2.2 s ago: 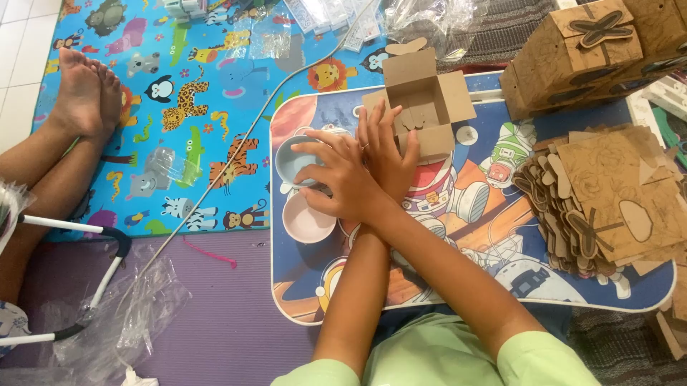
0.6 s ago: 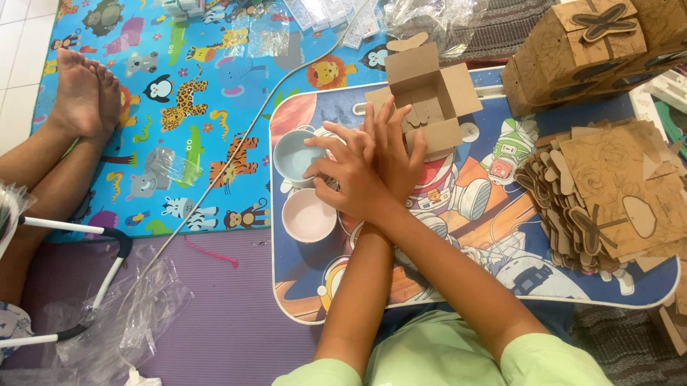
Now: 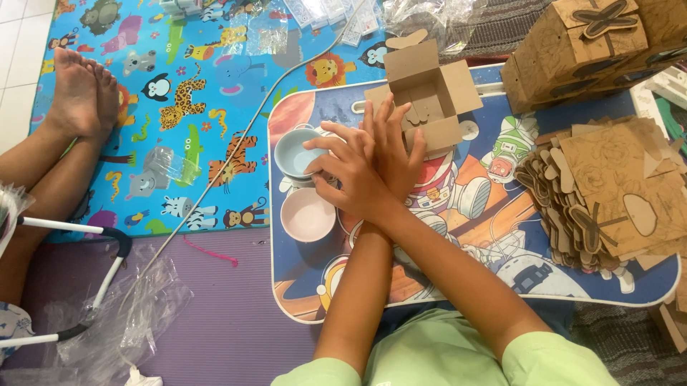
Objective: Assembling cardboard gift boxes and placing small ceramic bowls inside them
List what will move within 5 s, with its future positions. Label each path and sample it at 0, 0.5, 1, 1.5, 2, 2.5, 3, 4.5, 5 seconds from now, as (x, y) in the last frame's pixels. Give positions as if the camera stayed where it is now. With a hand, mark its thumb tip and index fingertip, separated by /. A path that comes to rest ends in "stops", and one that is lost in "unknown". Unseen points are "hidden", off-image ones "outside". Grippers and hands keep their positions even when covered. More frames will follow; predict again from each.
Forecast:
small blue ceramic bowl: (299, 153) (342, 114) (445, 95) (457, 99) (456, 99) (454, 100) (448, 98) (448, 96) (441, 99)
left hand: (418, 130)/(410, 106) (364, 141)/(375, 110) (402, 128)/(388, 106) (403, 127)/(389, 106) (402, 126)/(389, 105) (404, 126)/(391, 105) (403, 126)/(390, 103) (408, 121)/(404, 105) (397, 119)/(391, 102)
right hand: (315, 176)/(311, 177) (355, 140)/(365, 113) (427, 126)/(425, 128) (428, 126)/(424, 127) (427, 127)/(422, 127) (428, 125)/(421, 125) (427, 124)/(422, 127) (436, 119)/(445, 94) (448, 113)/(494, 82)

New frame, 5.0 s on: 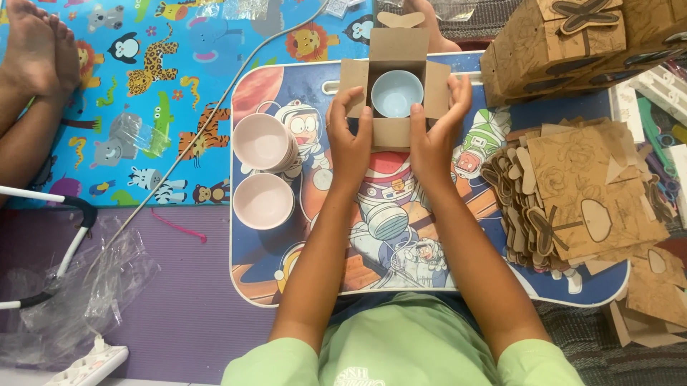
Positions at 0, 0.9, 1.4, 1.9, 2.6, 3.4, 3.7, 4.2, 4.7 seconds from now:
left hand: (363, 108)/(359, 88) (363, 108)/(318, 78) (362, 110)/(315, 82) (364, 110)/(321, 81) (364, 111)/(323, 82) (366, 111)/(358, 89) (368, 112)/(366, 91) (383, 118)/(373, 91) (386, 120)/(382, 96)
right hand: (417, 104)/(465, 76) (428, 108)/(485, 79) (421, 109)/(443, 73) (424, 104)/(437, 74) (419, 105)/(429, 77) stops

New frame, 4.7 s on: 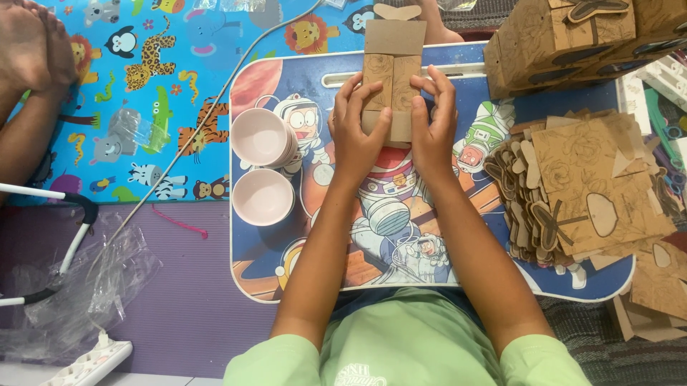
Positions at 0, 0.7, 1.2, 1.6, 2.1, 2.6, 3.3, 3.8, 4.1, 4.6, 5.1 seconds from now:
brown cardboard gift box with bow tabs: (391, 86) (392, 86) (389, 86) (385, 83) (386, 83) (389, 83) (389, 84) (400, 93) (400, 95) (401, 98) (396, 99)
left hand: (386, 112)/(381, 88) (387, 112)/(386, 93) (387, 111)/(384, 91) (384, 110)/(379, 89) (355, 101)/(377, 86) (353, 103)/(375, 87) (370, 106)/(364, 81) (364, 105)/(363, 80) (367, 103)/(366, 98) (387, 110)/(378, 97) (383, 107)/(370, 81)
right hand: (420, 97)/(430, 69) (430, 96)/(430, 76) (426, 109)/(415, 89) (407, 118)/(405, 89) (401, 113)/(406, 90) (406, 104)/(409, 91) (409, 100)/(421, 84) (416, 99)/(451, 62) (414, 102)/(448, 67) (425, 94)/(449, 64) (443, 88)/(438, 73)

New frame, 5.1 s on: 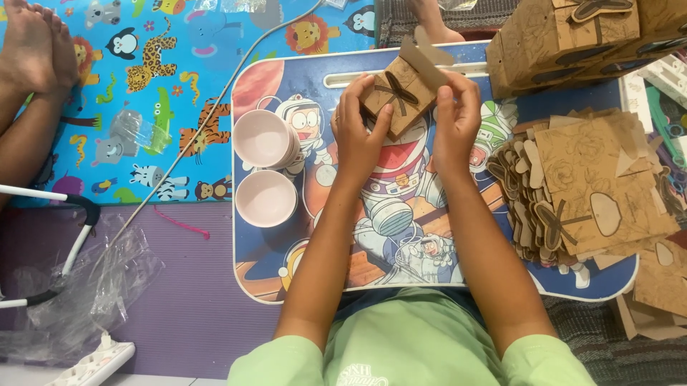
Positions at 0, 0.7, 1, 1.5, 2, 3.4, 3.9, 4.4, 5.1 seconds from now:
left hand: (386, 106)/(373, 81) (385, 106)/(376, 76) (385, 112)/(404, 93) (384, 118)/(401, 98) (384, 115)/(398, 103) (374, 108)/(385, 85) (375, 107)/(382, 82) (376, 109)/(382, 83) (375, 109)/(382, 92)
right hand: (447, 87)/(442, 72) (435, 89)/(426, 87) (432, 91)/(423, 91) (428, 94)/(423, 88) (418, 95)/(413, 91) (411, 116)/(406, 106) (410, 107)/(406, 106) (412, 104)/(407, 106) (418, 99)/(408, 106)

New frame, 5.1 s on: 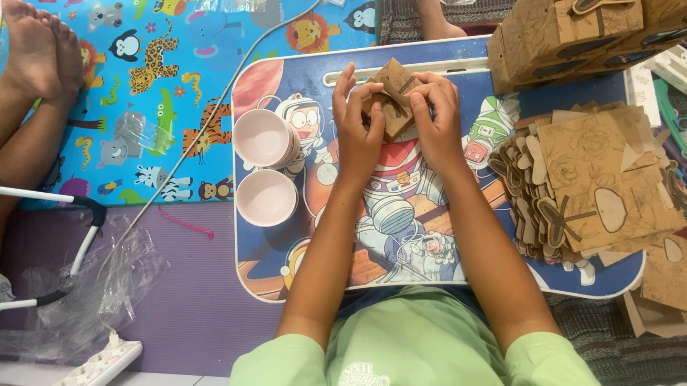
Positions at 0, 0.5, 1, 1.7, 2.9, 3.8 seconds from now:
left hand: (374, 106)/(381, 89) (379, 106)/(392, 99) (394, 117)/(395, 109) (402, 122)/(400, 111) (397, 110)/(393, 111) (388, 105)/(382, 111)

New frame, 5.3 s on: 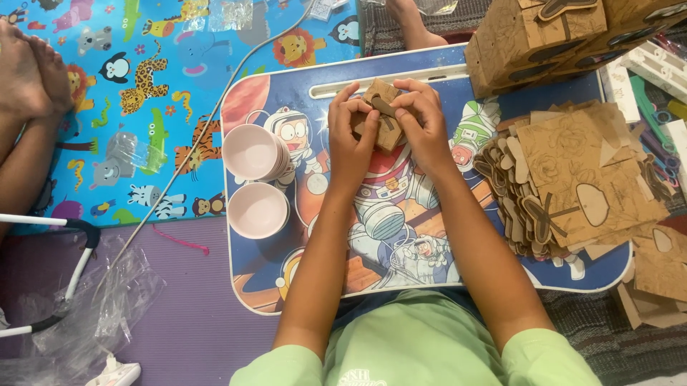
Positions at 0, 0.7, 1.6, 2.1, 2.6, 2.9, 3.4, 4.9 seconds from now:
left hand: (373, 112)/(367, 113) (368, 112)/(366, 107) (374, 113)/(365, 124) (372, 113)/(365, 127) (371, 116)/(364, 128) (369, 119)/(362, 131) (367, 121)/(362, 132) (367, 118)/(356, 107)

